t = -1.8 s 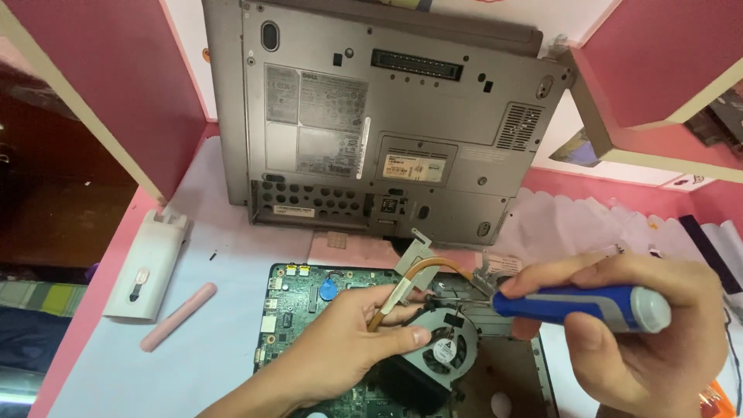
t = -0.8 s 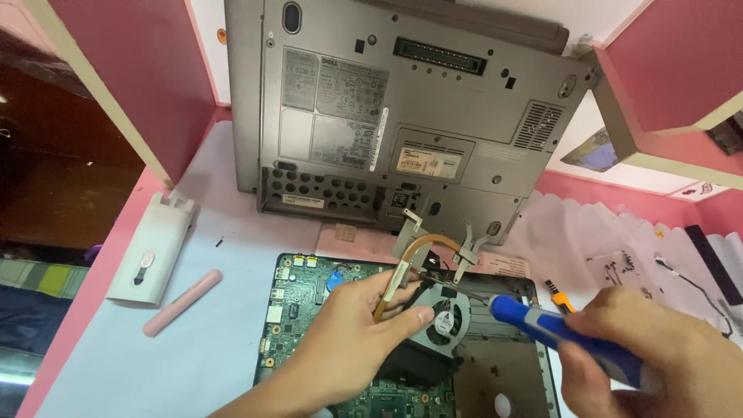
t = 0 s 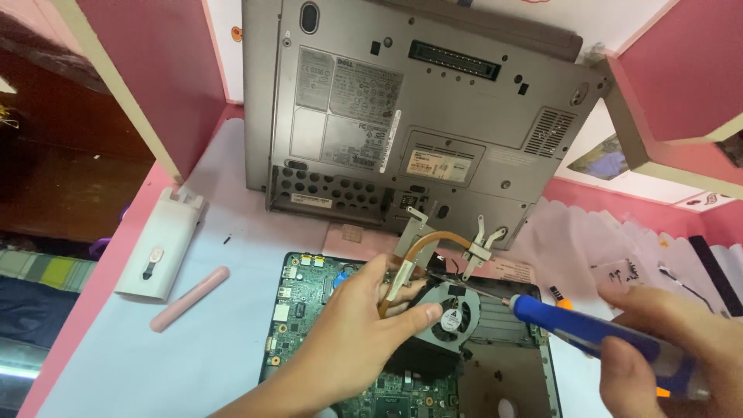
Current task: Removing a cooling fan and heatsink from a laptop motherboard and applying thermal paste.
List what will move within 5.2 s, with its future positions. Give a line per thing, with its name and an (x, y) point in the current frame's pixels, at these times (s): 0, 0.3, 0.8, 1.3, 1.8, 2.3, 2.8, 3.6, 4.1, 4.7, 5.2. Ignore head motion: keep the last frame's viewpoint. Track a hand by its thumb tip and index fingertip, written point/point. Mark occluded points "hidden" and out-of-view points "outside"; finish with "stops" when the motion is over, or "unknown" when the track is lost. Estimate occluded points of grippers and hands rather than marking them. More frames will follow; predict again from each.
cooling fan with copper heatsink: (438, 300) (434, 298) (432, 294) (429, 291) (429, 287) (426, 286) (425, 283) (427, 283) (428, 284) (437, 298) (446, 337)
blue-handled screwdriver: (556, 323) (544, 332) (523, 341) (536, 340) (540, 332) (525, 328) (510, 323) (508, 343) (528, 333) (675, 384) hidden
left hand: (437, 307)/(426, 273) (430, 304)/(425, 274) (429, 304)/(419, 276) (424, 300)/(414, 270) (423, 290)/(417, 260) (420, 287)/(415, 259) (418, 286)/(409, 263) (418, 284)/(409, 252) (417, 285)/(415, 265) (429, 302)/(424, 281) (446, 339)/(443, 313)
right hand: (612, 343)/(602, 297) (576, 367)/(583, 317) outside/(554, 392) (582, 355)/(569, 321) (591, 343)/(586, 282) (540, 392)/(546, 314) (542, 402)/(520, 320) (535, 392)/(517, 331) (562, 360)/(570, 310) (679, 382)/(655, 381) (463, 324)/(467, 301)

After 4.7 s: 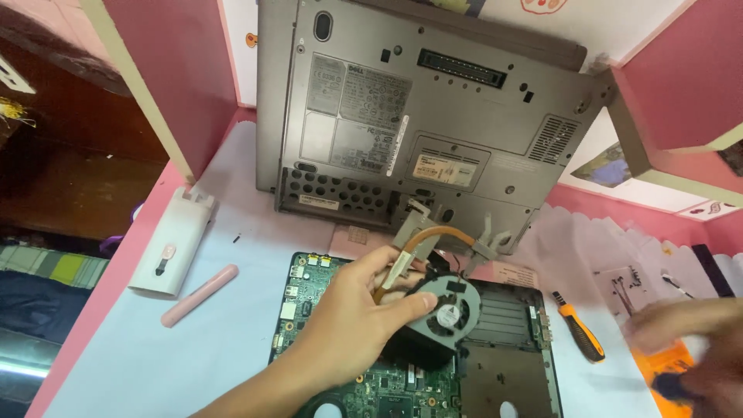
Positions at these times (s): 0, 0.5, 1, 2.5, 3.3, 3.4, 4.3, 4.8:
cooling fan with copper heatsink: (439, 296) (447, 334) (449, 335) (458, 356) (452, 360) (452, 361) (449, 366) (425, 300)
left hand: (432, 299)/(427, 279) (447, 336)/(444, 311) (452, 340)/(448, 314) (460, 359)/(450, 348) (453, 355)/(460, 323) (452, 357)/(458, 331) (447, 355)/(452, 330) (424, 279)/(425, 265)
right hand: (678, 384)/(654, 383) (464, 321)/(468, 300) (457, 320)/(477, 333) (472, 345)/(494, 354) (492, 351)/(449, 331) (491, 357)/(450, 337) (493, 345)/(478, 334) (660, 301)/(654, 307)

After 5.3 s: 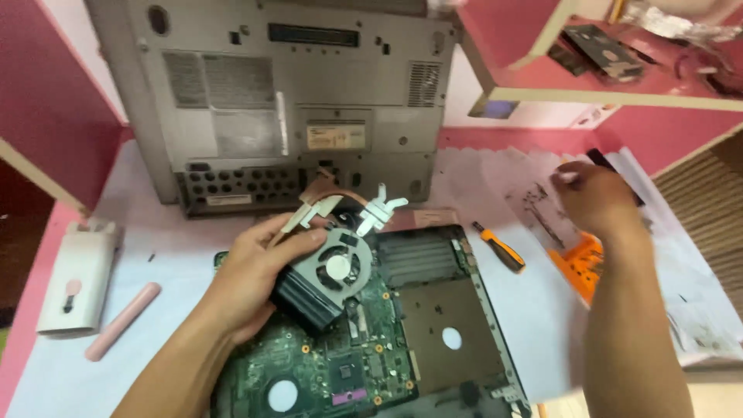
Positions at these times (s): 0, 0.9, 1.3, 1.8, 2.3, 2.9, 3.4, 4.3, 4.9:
cooling fan with copper heatsink: (334, 255) (340, 279) (342, 283) (343, 285) (345, 290) stops
left hand: (323, 236)/(330, 224) (342, 261)/(338, 228) (343, 258)/(342, 230) (339, 255)/(341, 233) (342, 259)/(345, 239) (339, 257)/(343, 236) (343, 261)/(347, 251) (340, 265)/(350, 259) (341, 267)/(349, 260)
right hand: (551, 178)/(555, 177) (418, 272)/(418, 237) (424, 262)/(423, 219) (423, 269)/(415, 237) (416, 291)/(411, 248) (412, 294)/(412, 251) stops

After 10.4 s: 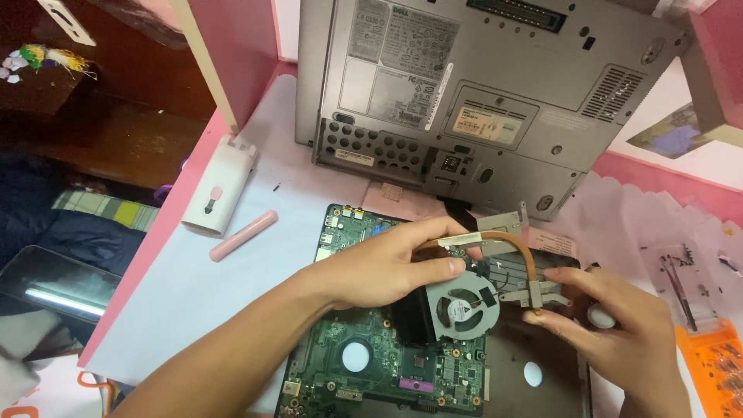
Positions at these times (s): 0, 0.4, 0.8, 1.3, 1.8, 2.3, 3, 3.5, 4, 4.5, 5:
cooling fan with copper heatsink: (461, 291) (461, 291) (461, 291) (462, 292) (479, 255) (529, 249) (527, 264) stops
blue-handled screwdriver: (600, 316) (600, 317) (600, 316) (601, 316) (619, 305) outside outside (635, 251) (563, 277) (526, 374) (476, 382)
left hand: (461, 264)/(477, 259) (462, 264)/(480, 257) (464, 264)/(479, 256) (465, 266)/(484, 252) (455, 227)/(466, 197) (521, 232)/(521, 200) (543, 248)/(532, 218) (377, 149)/(367, 157) (382, 172)/(363, 191) (380, 185)/(377, 198) (382, 194)/(367, 215)
right hand: (527, 320)/(548, 281) (528, 318)/(547, 282) (529, 320)/(549, 282) (530, 319)/(549, 281) (549, 305)/(579, 267) outside outside (659, 253)/(639, 238) (578, 297)/(589, 272) (543, 398)/(522, 361) (484, 390)/(485, 369)

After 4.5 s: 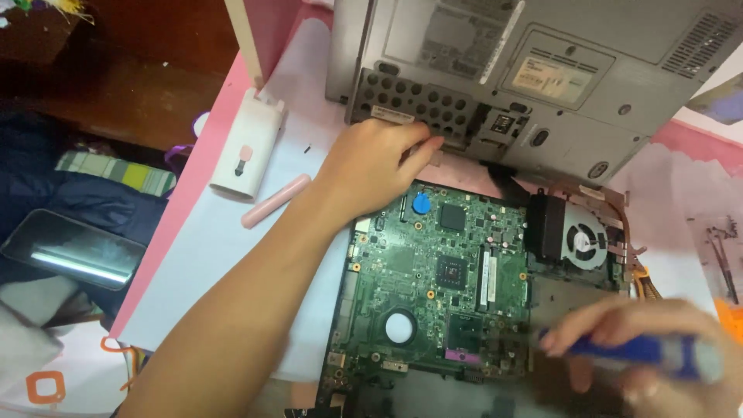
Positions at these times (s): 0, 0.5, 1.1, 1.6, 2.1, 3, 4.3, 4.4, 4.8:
blue-handled screwdriver: (609, 347) (553, 355) (545, 355) (549, 355) (517, 369) (689, 189) (682, 210) (676, 210) (666, 209)
left hand: (433, 142)/(424, 158) (431, 154)/(412, 177) (430, 153)/(412, 176) (428, 152)/(406, 178) (428, 155)/(408, 178) (429, 211)/(430, 184) (445, 180)/(437, 184) stops
right hand: (634, 373)/(601, 334) (568, 364)/(561, 341) (557, 361)/(559, 342) (488, 363)/(504, 367) (494, 374)/(482, 354) outside/(737, 177) outside/(716, 200) outside/(717, 196) outside/(692, 196)

